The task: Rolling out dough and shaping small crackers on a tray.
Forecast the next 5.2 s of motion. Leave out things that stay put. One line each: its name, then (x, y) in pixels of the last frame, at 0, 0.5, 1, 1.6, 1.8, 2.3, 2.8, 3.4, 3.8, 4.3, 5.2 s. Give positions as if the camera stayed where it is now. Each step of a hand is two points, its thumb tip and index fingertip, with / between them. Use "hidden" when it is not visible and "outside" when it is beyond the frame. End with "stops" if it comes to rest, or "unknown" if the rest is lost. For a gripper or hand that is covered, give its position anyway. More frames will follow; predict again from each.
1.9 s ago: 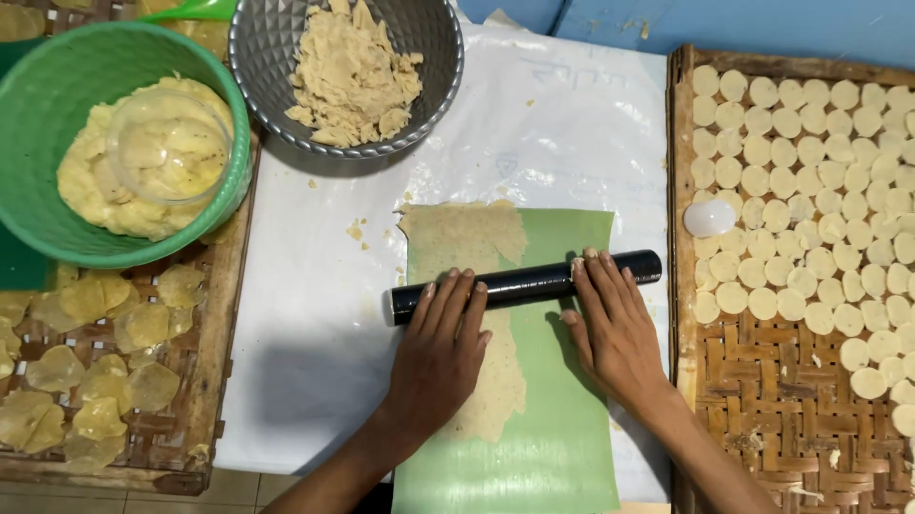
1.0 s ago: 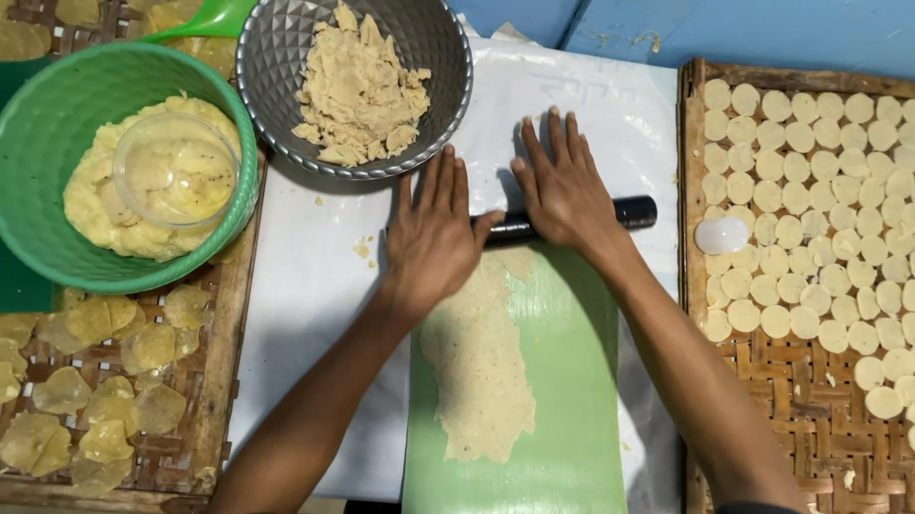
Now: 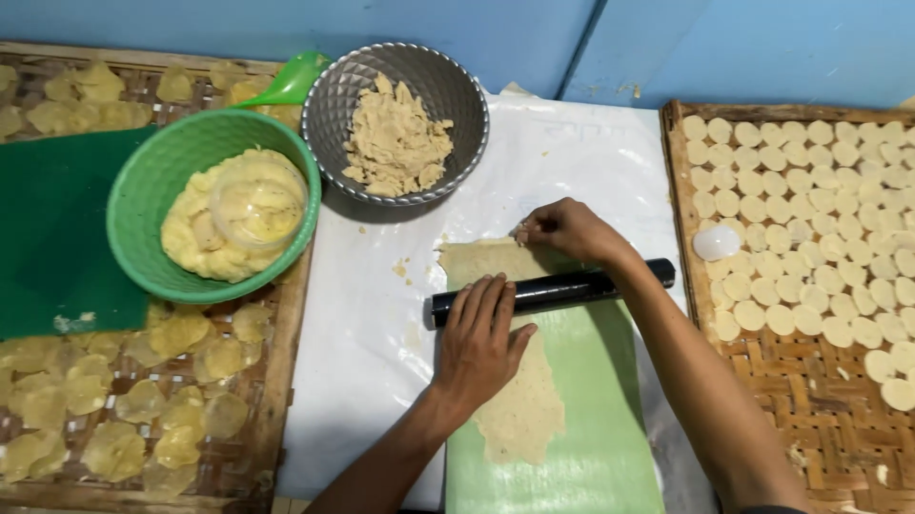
black rolling pin: (552, 293) (553, 293) (553, 294) (538, 292) (532, 253) (520, 251) (522, 258) (527, 275) (516, 271) (532, 324) (535, 288)
left hand: (537, 325)/(513, 286) (538, 320)/(515, 284) (537, 319)/(515, 285) (520, 307)/(514, 278) (500, 290)/(481, 260) (490, 288)/(468, 261) (493, 291)/(473, 265) (498, 301)/(499, 266) (497, 260)/(470, 224) (534, 384)/(508, 328) (508, 256)/(496, 253)
right hand: (518, 243)/(519, 237) (500, 240)/(501, 236) (482, 238)/(483, 233) (589, 244)/(598, 235) (579, 280)/(587, 270) (526, 288)/(533, 288) (524, 292)/(533, 293) (537, 308)/(538, 299) (516, 216)/(528, 181) (556, 337)/(569, 280) (445, 133)/(449, 135)

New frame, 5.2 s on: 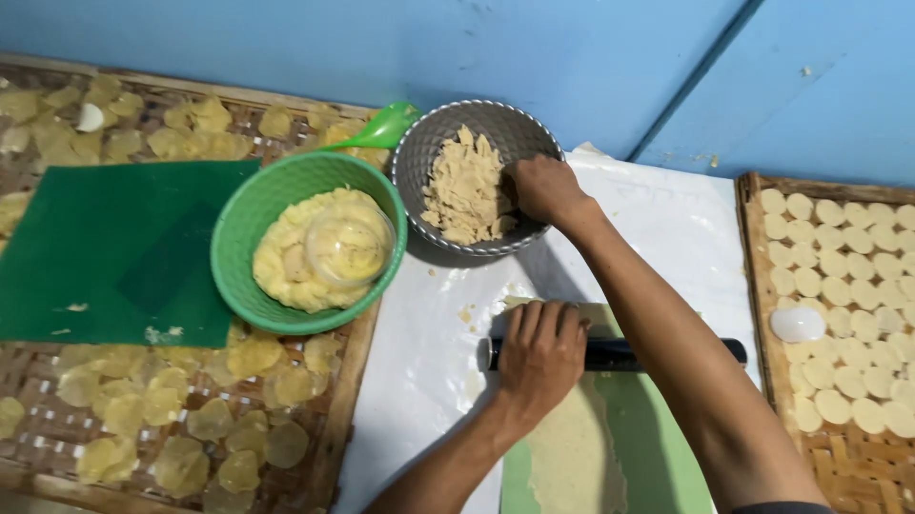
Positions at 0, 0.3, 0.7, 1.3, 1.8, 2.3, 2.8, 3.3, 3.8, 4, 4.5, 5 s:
black rolling pin: (615, 354) (616, 355) (625, 359) (613, 365) (620, 380) (622, 379) (622, 381) (618, 382) (607, 333) (603, 328) (593, 327) (589, 296)
small pinch of beige dough: hidden hidden (523, 219) (612, 233) (625, 321) (623, 325) (627, 329) (631, 332) hidden hidden hidden hidden
left hand: (587, 317)/(574, 312) (589, 314)/(576, 308) (597, 325)/(580, 326) (615, 377)/(585, 347) (607, 407)/(591, 353) (601, 408)/(588, 363) (600, 413)/(588, 368) (593, 405)/(590, 369) (589, 354)/(591, 318) (597, 347)/(588, 302) (592, 320)/(570, 277) (579, 300)/(552, 277)
right hand: (518, 184)/(520, 186) (527, 173)/(528, 166) (540, 216)/(541, 203) (604, 237)/(608, 219) (631, 323)/(634, 312) (644, 330)/(632, 317) (646, 336)/(639, 320) (657, 336)/(643, 308) (647, 304)/(646, 288) (641, 295)/(639, 268) (623, 291)/(626, 260) (635, 225)/(648, 201)

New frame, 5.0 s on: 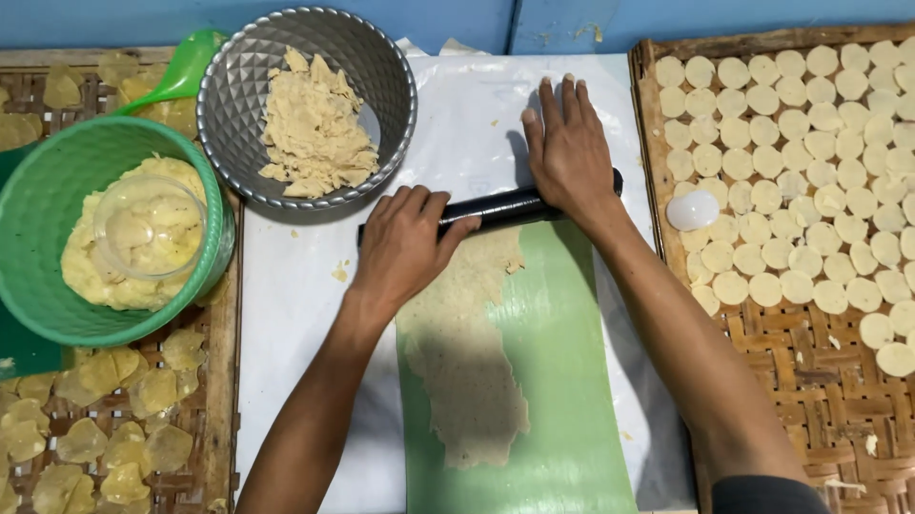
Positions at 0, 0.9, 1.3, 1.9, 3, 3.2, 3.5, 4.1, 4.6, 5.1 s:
black rolling pin: (492, 211) (524, 159) (537, 170) (523, 173) (516, 244) (516, 252) (522, 259) (519, 255) (537, 312) (527, 289)
left hand: (474, 221)/(446, 199) (498, 235)/(468, 217) (498, 246)/(472, 224) (491, 250)/(460, 227) (494, 271)/(481, 225) (492, 269)/(476, 213) (506, 314)/(485, 244) (479, 219)/(448, 185) (518, 356)/(488, 299) (479, 317)/(484, 280)
right hand: (530, 117)/(548, 82) (536, 187)/(552, 172) (542, 207)/(551, 192) (541, 270)/(538, 266) (547, 198)/(550, 161) (541, 214)/(549, 168) (551, 250)/(568, 193) (535, 187)/(548, 142) (576, 318)/(594, 257) (558, 275)/(569, 225)

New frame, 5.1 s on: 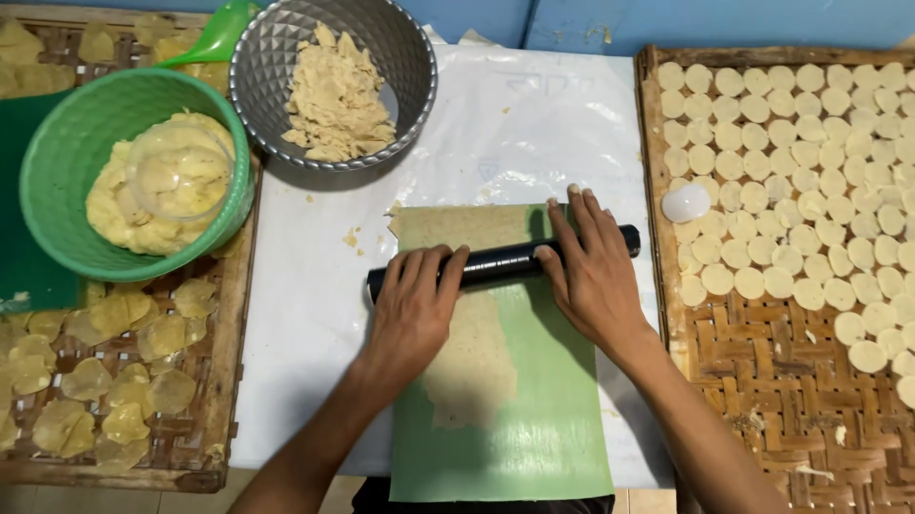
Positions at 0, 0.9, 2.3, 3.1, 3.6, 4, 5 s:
black rolling pin: (505, 263) (490, 268) (495, 236) (495, 237) (494, 230) (469, 185) (474, 185)
small lump of beige dough: hidden hidden hidden (354, 98) (493, 91) (555, 206) (509, 251)
left hand: (459, 287)/(466, 250) (479, 303)/(444, 243) (470, 223)/(452, 195) (475, 217)/(451, 189) (483, 256)/(466, 212) (464, 217)/(425, 187) (462, 219)/(424, 187)
right hand: (535, 252)/(547, 206) (518, 278)/(528, 228) (375, 145)/(385, 134) (387, 109)/(388, 90) (549, 83)/(533, 70) (567, 212)/(574, 202) (563, 222)/(562, 206)

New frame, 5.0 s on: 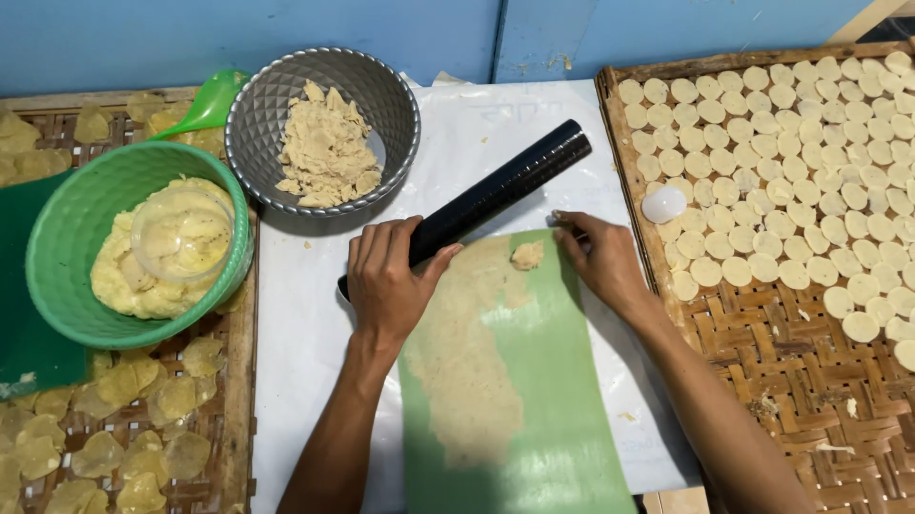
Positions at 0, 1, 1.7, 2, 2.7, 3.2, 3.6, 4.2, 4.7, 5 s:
black rolling pin: (467, 213) (475, 278) (475, 269) (471, 254) (498, 225) (500, 223) (500, 230) (497, 254) (496, 261) (497, 266)
left hand: (460, 247)/(419, 220) (478, 286)/(449, 239) (463, 243)/(436, 211) (464, 248)/(437, 232) (463, 244)/(464, 270) (471, 244)/(465, 269) (471, 255)/(456, 267) (478, 281)/(455, 261) (482, 287)/(458, 259) (483, 295)/(462, 262)
right hand: (557, 237)/(554, 221) (508, 235)/(504, 200) (500, 206)/(505, 168) (506, 157)/(518, 128) (544, 222)/(544, 205) (535, 240)/(544, 228) (532, 259)/(544, 250) (546, 270)/(547, 262) (554, 290)/(544, 275) (572, 286)/(564, 275)

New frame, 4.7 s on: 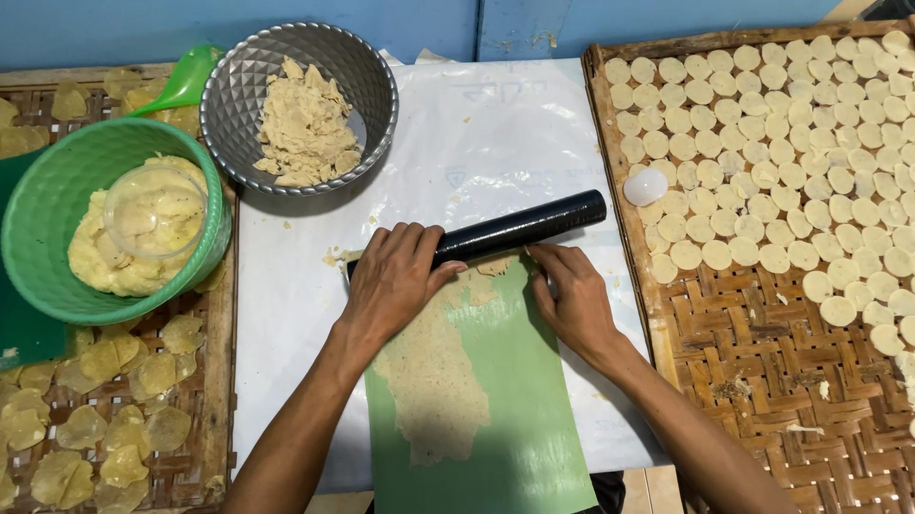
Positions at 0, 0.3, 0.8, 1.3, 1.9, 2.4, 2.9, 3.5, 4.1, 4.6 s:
black rolling pin: (479, 238) (479, 244) (471, 246) (464, 243) (469, 216) (473, 194) stops
left hand: (463, 265)/(441, 236) (464, 272)/(444, 240) (458, 246)/(447, 207) (460, 241)/(433, 195) (462, 204)/(441, 203) (456, 157)/(436, 186) (445, 156)/(437, 191) (446, 151)/(437, 184) (457, 156)/(445, 185) (456, 157)/(447, 186)
right hand: (538, 269)/(528, 254) (557, 265)/(549, 254) (512, 213)/(513, 178) (503, 205)/(508, 167) (510, 132)/(517, 113) (547, 185)/(542, 164) (522, 200)/(511, 190) (498, 206)/(485, 199) (543, 248)/(540, 236) (547, 258)/(536, 246)

